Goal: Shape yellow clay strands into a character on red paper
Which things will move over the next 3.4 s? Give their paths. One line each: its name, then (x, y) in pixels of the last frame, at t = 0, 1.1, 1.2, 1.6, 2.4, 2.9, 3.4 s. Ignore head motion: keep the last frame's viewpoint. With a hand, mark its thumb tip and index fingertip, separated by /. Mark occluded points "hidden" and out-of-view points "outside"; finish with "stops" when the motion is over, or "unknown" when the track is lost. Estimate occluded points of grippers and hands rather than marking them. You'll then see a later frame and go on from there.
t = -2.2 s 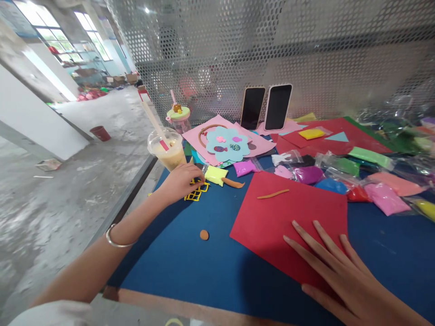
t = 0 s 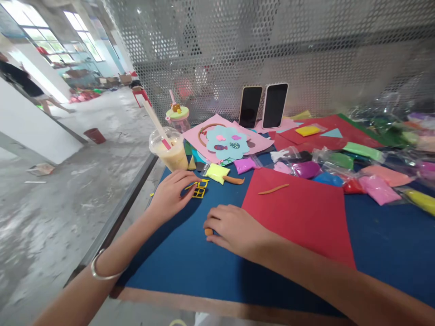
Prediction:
red paper square: (299, 216) (297, 220) (297, 221) (296, 232) (297, 227) stops
orange clay piece: (209, 232) (306, 244) (306, 248) (314, 239) (311, 189) (309, 191) (313, 182)
thin orange clay strand: (274, 189) (276, 187) (276, 188) (281, 192) (287, 192) (284, 191) (289, 189)
left hand: (196, 186)/(202, 183) (274, 192)/(269, 190) (274, 191)/(270, 191) (279, 197)/(275, 192) (286, 196)/(278, 194) (285, 196)/(278, 191) (286, 185)/(281, 182)
right hand: (208, 236)/(209, 235) (318, 248)/(303, 245) (319, 254)/(303, 252) (328, 243)/(314, 243) (298, 193)/(298, 192) (299, 192)/(297, 195) (312, 181)/(297, 181)

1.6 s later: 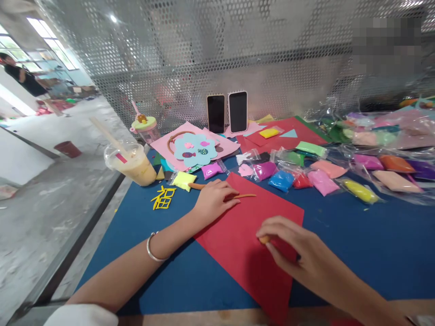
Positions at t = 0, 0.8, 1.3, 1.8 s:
orange clay piece: (264, 239) (267, 190) (267, 192) (267, 184)
left hand: (240, 201)/(238, 196) (246, 199)/(240, 198) (244, 200)/(239, 195) (241, 190)/(239, 187)
right hand: (270, 242)/(259, 243) (254, 196)/(255, 195) (256, 195)/(256, 197) (263, 184)/(253, 184)

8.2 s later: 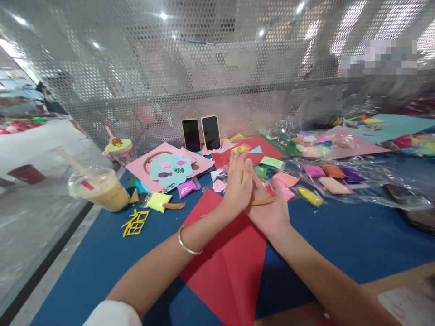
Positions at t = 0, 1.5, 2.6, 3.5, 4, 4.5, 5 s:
orange clay piece: (261, 203) (259, 209) (237, 188) (242, 182) (240, 182) (239, 182) (237, 189)
left hand: (249, 161)/(251, 150) (264, 208)/(268, 209) (246, 187)/(247, 186) (237, 185)/(240, 179) (238, 187)/(237, 179) (239, 191)/(238, 174) (241, 193)/(244, 184)
right hand: (270, 178)/(252, 168) (284, 168)/(270, 152) (245, 182)/(243, 186) (249, 179)/(246, 181) (247, 180)/(246, 179) (247, 181)/(244, 181) (240, 189)/(237, 191)

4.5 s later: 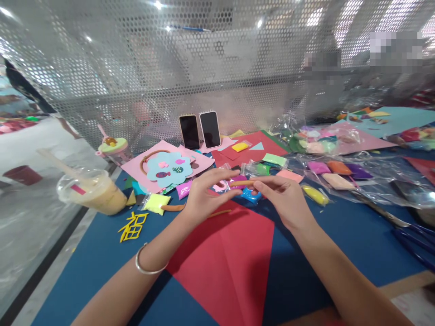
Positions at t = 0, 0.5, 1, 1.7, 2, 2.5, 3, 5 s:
orange clay piece: (243, 183) (241, 191) (301, 239) hidden hidden hidden (299, 224) (299, 224)
left hand: (243, 193)/(242, 175) (245, 195)/(249, 186) (282, 268)/(289, 237) outside outside outside outside/(283, 325) outside
right hand: (252, 182)/(249, 182) (244, 191)/(241, 193) (305, 242)/(302, 237) (266, 234)/(264, 206) (267, 220)/(262, 197) (271, 203)/(272, 181) (284, 188)/(290, 166) (293, 180)/(295, 158)

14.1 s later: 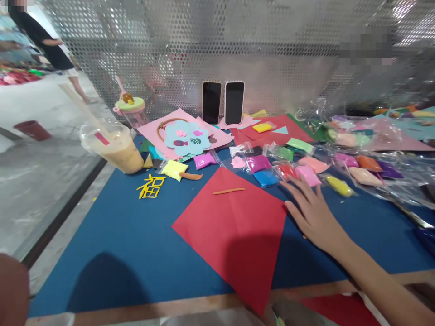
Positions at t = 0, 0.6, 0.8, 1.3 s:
right hand: (285, 202)/(278, 182) (279, 208)/(276, 183) (279, 192)/(278, 168) (278, 212)/(275, 186)

